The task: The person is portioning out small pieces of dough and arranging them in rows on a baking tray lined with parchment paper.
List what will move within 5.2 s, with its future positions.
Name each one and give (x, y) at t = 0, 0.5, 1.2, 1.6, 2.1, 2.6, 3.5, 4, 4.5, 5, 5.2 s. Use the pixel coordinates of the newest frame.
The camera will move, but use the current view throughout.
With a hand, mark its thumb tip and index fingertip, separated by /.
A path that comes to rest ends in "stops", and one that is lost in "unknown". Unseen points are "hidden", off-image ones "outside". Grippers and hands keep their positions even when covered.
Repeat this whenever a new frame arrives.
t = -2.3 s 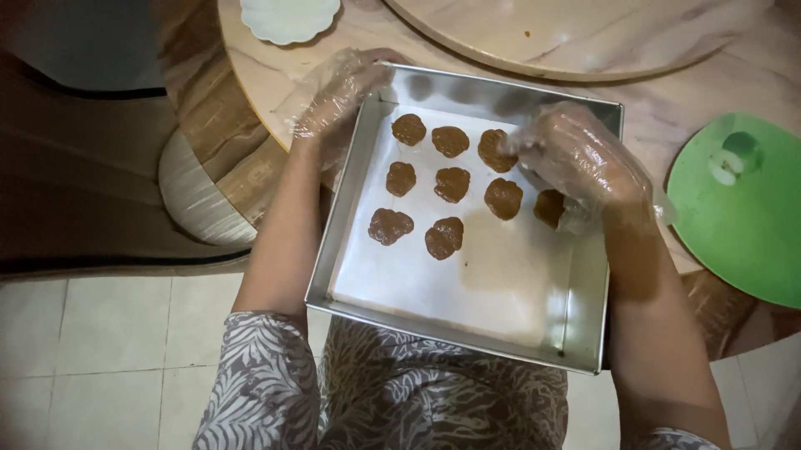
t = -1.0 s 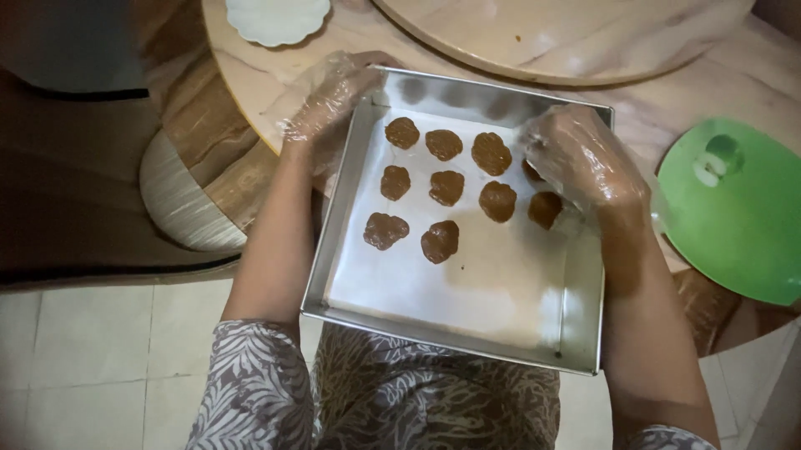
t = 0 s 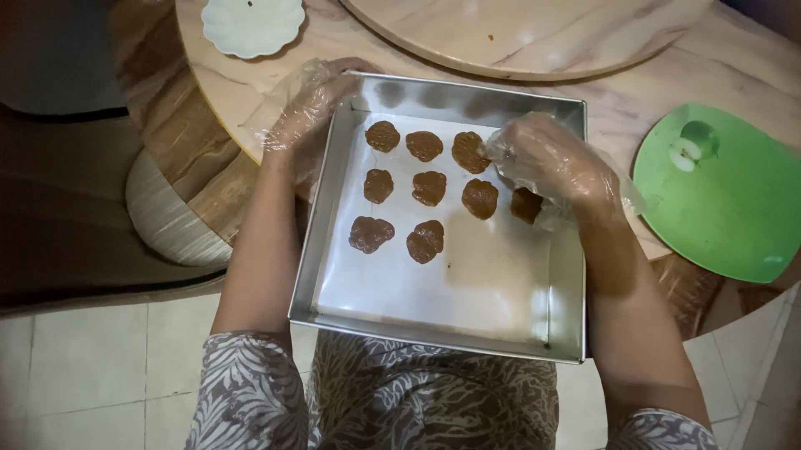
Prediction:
left hand: (364, 77)/(375, 77) (353, 81)/(376, 84) (359, 80)/(370, 71) (361, 78)/(370, 76) (357, 76)/(369, 76) (379, 88)/(389, 80) (377, 97)/(401, 85) (373, 97)/(394, 87) (379, 101)/(400, 89) (364, 93)/(386, 81) (359, 89)/(378, 80)
right hand: (495, 151)/(502, 162) (500, 149)/(513, 153) (496, 155)/(505, 153) (511, 164)/(497, 154) (496, 147)/(480, 140) (498, 158)/(485, 152) (502, 158)/(495, 165) (494, 169)/(490, 180) (497, 162)/(490, 172) (500, 170)/(492, 176) (495, 178)/(486, 170)

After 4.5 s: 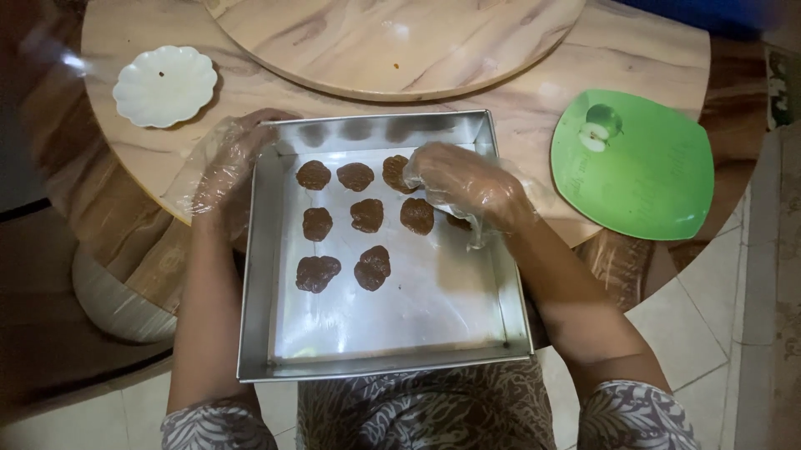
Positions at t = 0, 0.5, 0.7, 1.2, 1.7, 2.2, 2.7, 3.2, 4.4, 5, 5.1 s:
square metal baking tray: (380, 244) (380, 245) (380, 244) (380, 243) (380, 246) (383, 246) (383, 245) (389, 238) (403, 237) (386, 235) (385, 236)
left hand: (294, 145)/(315, 129) (281, 139)/(304, 123) (278, 136)/(298, 123) (284, 145)/(307, 130) (284, 142)/(305, 129) (284, 144)/(309, 130) (282, 133)/(301, 119) (276, 127)/(297, 121) (277, 121)/(293, 114) (279, 129)/(296, 123) (278, 131)/(295, 123)
right hand: (425, 177)/(422, 188) (432, 184)/(426, 191) (431, 191)/(420, 186) (430, 184)/(417, 181) (429, 181)/(416, 176) (420, 174)/(414, 175) (423, 178)/(417, 176) (421, 172)/(411, 165) (445, 172)/(446, 177) (473, 168)/(475, 157) (470, 161)/(475, 158)

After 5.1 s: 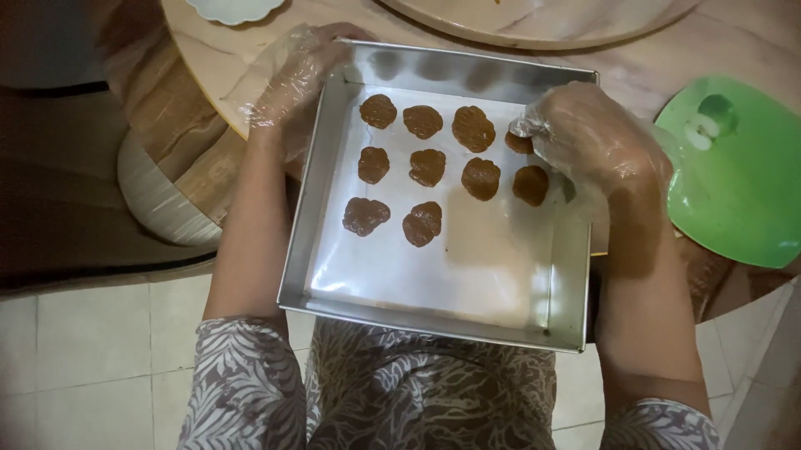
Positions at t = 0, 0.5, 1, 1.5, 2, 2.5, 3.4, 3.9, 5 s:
square metal baking tray: (442, 196) (451, 202) (465, 195) (455, 192) (452, 189) stops
left hand: (355, 56)/(374, 50) (348, 46)/(367, 51) (352, 51)/(353, 40) (357, 52)/(366, 36) (349, 46)/(368, 45) (346, 46)/(359, 41) (350, 44)/(372, 51) (347, 41)/(327, 38) (342, 40)/(343, 32)
right hand: (552, 133)/(562, 131) (501, 143)/(497, 123) (507, 153)/(525, 156) (500, 150)/(519, 155) (500, 147)/(504, 146) (522, 132)/(498, 136) (501, 118)/(499, 121) (512, 132)/(523, 139) (537, 141)/(544, 137)

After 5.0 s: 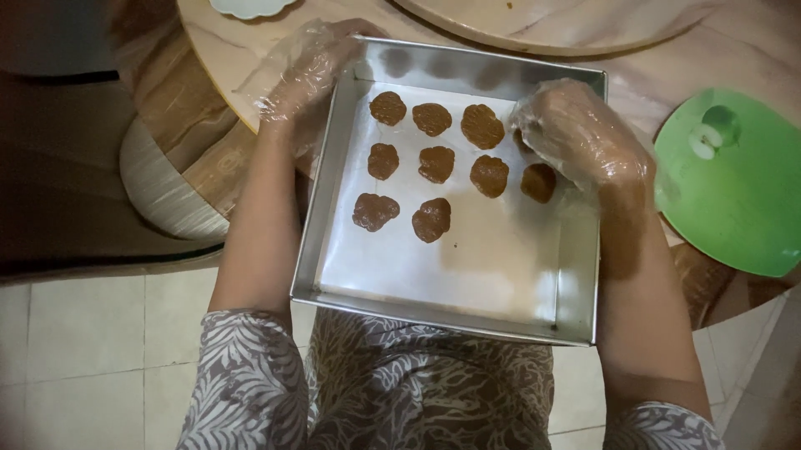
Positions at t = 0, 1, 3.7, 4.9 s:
left hand: (355, 38)/(355, 31) (364, 44)/(388, 48) (364, 39)/(389, 50) (364, 38)/(364, 28)
right hand: (547, 146)/(554, 142) (512, 141)/(504, 127) (559, 130)/(558, 137) (566, 134)/(551, 150)

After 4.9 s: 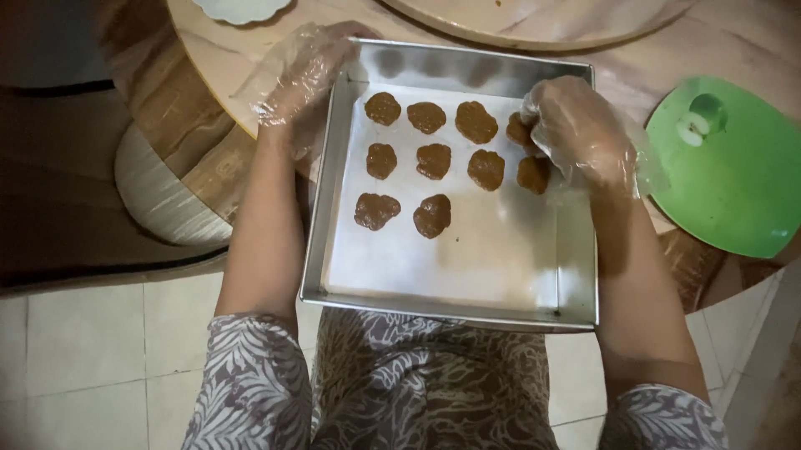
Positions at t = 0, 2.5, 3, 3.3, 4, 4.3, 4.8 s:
left hand: (355, 47)/(355, 37) (348, 52)/(359, 40) (333, 44)/(351, 49) stops
right hand: (554, 133)/(540, 148) (542, 141)/(536, 143) (529, 124)/(536, 130) (527, 146)/(538, 166) (544, 133)/(536, 126) (549, 141)/(548, 131) (562, 120)/(552, 127)

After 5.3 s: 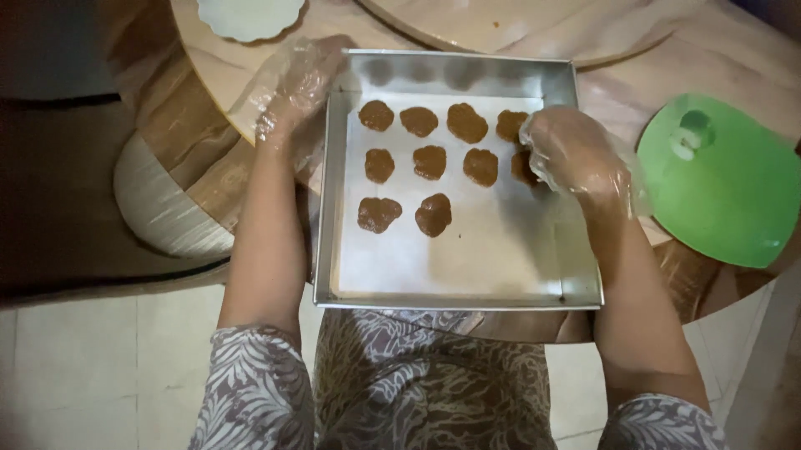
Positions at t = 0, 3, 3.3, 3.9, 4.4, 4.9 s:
square metal baking tray: (456, 180) (452, 186) (454, 185) (454, 184) (454, 191) (442, 193)
left hand: (341, 47)/(351, 48) (343, 56)/(360, 55) (343, 52)/(361, 60) (339, 49)/(359, 58) (349, 52)/(366, 63) (341, 63)/(361, 59)
right hand: (558, 154)/(552, 152) (536, 122)/(531, 130) (550, 136)/(540, 142) (542, 139)/(543, 134) (553, 134)/(541, 128) (528, 146)/(527, 138)

